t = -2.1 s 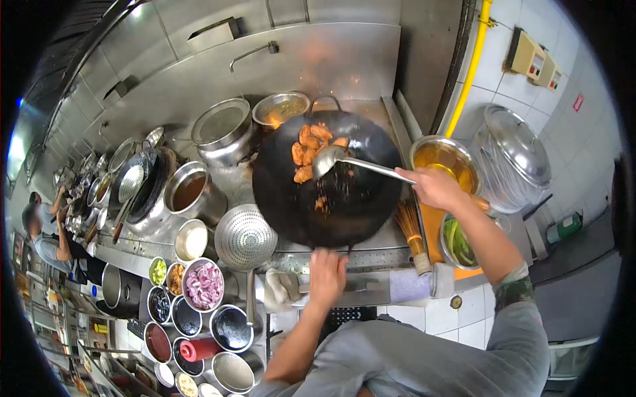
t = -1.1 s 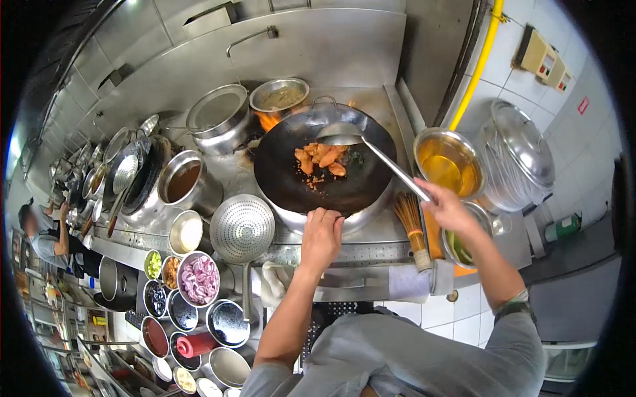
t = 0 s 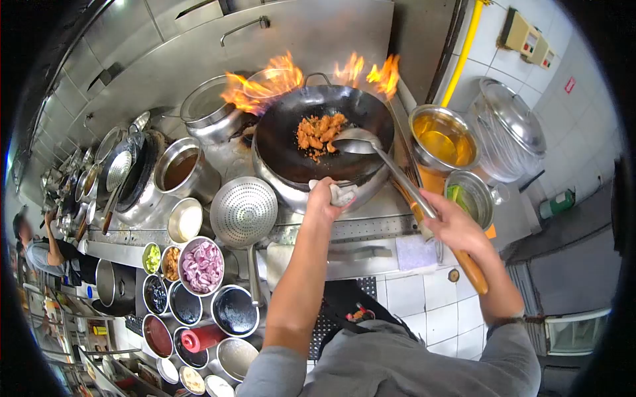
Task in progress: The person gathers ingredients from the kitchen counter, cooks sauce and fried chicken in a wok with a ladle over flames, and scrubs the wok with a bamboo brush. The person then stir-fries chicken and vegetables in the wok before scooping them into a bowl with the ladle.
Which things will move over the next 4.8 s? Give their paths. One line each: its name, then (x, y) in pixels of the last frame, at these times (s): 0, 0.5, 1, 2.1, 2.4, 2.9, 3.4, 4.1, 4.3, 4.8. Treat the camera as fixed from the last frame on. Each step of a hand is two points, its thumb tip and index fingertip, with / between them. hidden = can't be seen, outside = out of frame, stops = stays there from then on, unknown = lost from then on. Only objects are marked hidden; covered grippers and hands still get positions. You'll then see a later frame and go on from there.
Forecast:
black wok: (324, 138) (323, 159) (318, 138) outside outside outside outside outside outside outside
steel ladle with wooden handle: (405, 182) (388, 173) (411, 133) outside outside outside outside outside outside outside
off-white cloth: (336, 194) (334, 250) (353, 232) outside outside outside outside outside outside outside
left hand: (330, 177)/(340, 178) (332, 234)/(339, 227) (351, 226)/(339, 217) outside outside outside outside outside outside outside
right hand: (429, 224)/(425, 195) (405, 197)/(396, 168) (419, 149)/(410, 139) outside outside outside outside outside outside outside

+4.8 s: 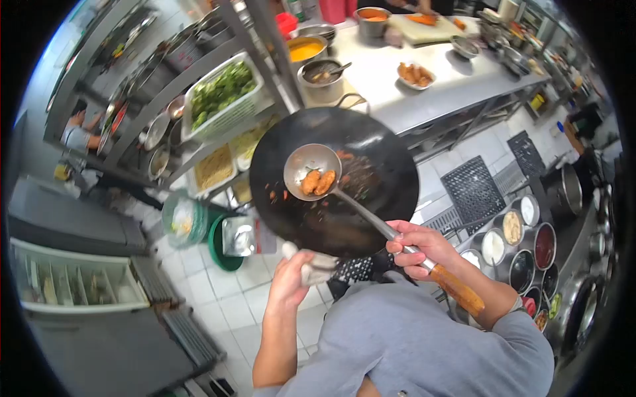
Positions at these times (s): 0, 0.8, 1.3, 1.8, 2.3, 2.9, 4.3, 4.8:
black wok: (334, 181) (347, 176) (346, 174) (259, 247) (186, 293) (176, 315) (170, 310) (160, 313)
steel ladle with wooden handle: (373, 219) (452, 91) (469, 86) (339, 209) (255, 275) (251, 294) (276, 281) (266, 293)
off-white cloth: (310, 265) (329, 276) (334, 273) (286, 330) (239, 354) (232, 372) (225, 372) (217, 374)
left hand: (309, 254)/(315, 255) (318, 263)/(324, 259) (322, 265)/(329, 257) (276, 322)/(276, 311) (235, 351)/(227, 340) (229, 371)/(218, 358) (218, 372)/(211, 360) (211, 374)/(202, 364)
right hand: (402, 239)/(387, 225) (455, 107)/(454, 96) (486, 121)/(476, 102) (395, 252)/(376, 226) (313, 282)/(278, 272) (312, 311)/(279, 299) (340, 297)/(303, 290) (329, 301)/(301, 297)

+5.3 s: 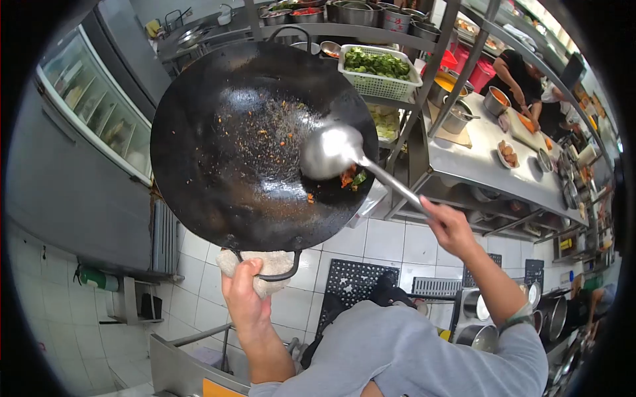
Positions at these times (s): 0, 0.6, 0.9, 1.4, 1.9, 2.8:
black wok: (264, 146) (257, 143) (223, 110) (245, 176) (370, 206) (483, 182)
steel ladle with wooden handle: (389, 181) (427, 160) (382, 144) (363, 257) (535, 173) (534, 172)
off-white cloth: (260, 270) (256, 267) (225, 241) (240, 222) (329, 286) (456, 217)
left hand: (250, 261)/(246, 246) (242, 259)/(240, 247) (208, 230)/(211, 223) (229, 209)/(234, 209) (330, 276)/(329, 272) (458, 209)/(454, 208)
right hand: (434, 221)/(425, 197) (475, 193)/(460, 171) (435, 190)/(423, 164) (386, 267)/(378, 265) (533, 185)/(532, 181) (534, 182)/(533, 177)

